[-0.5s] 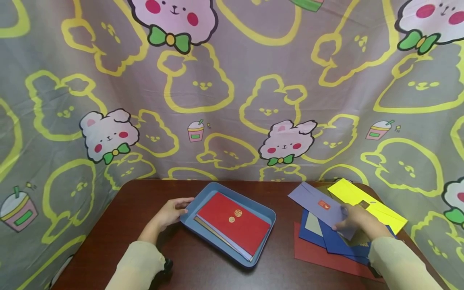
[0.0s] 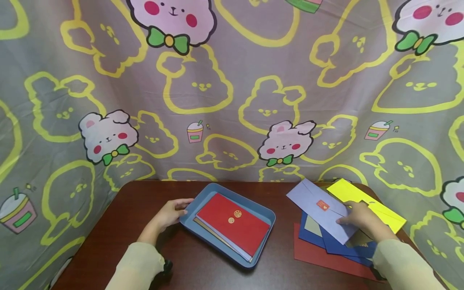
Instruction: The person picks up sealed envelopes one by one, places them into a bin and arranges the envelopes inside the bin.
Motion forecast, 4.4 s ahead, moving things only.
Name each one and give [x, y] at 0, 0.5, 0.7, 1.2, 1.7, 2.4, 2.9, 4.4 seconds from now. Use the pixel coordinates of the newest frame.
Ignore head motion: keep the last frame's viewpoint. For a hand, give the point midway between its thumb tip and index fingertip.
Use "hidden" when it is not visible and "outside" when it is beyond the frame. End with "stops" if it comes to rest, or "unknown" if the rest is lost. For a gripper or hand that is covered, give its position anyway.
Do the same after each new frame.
lavender envelope with red sticker: [323, 209] [323, 208] [323, 208] [321, 206] [312, 201] [289, 202] [272, 204] [231, 216]

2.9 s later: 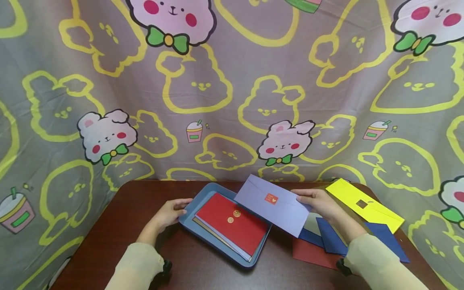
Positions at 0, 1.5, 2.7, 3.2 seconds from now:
lavender envelope with red sticker: [271, 204] [231, 216] [231, 223] [231, 223]
right hand: [294, 196] [252, 206] [260, 206] [274, 200]

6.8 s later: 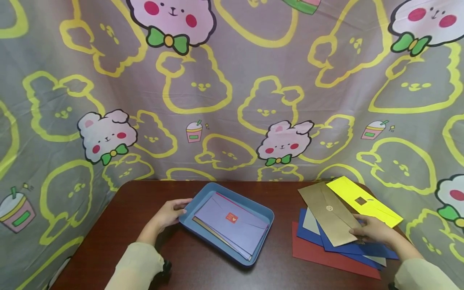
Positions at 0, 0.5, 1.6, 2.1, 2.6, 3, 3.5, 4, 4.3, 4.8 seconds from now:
gold envelope: [329, 213] [324, 208] [307, 201] [287, 200] [263, 203] [247, 205] [236, 211] [231, 217] stops
right hand: [351, 223] [354, 214] [339, 206] [317, 202] [292, 202] [275, 203] [262, 207] [257, 210] [258, 212] [263, 213]

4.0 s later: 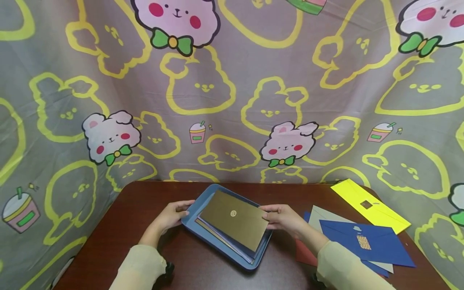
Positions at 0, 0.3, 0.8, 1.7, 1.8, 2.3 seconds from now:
right hand: [260, 213] [262, 214] [266, 215] [279, 210] [284, 208] [314, 194]

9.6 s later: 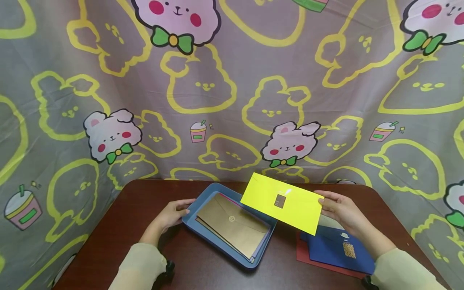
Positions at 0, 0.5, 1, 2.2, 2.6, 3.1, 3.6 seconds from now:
yellow envelope with brown sticker: [281, 202] [259, 210] [244, 217] [233, 220] stops
right hand: [316, 197] [293, 205] [275, 211] [268, 214] [270, 213] [282, 205] [307, 208]

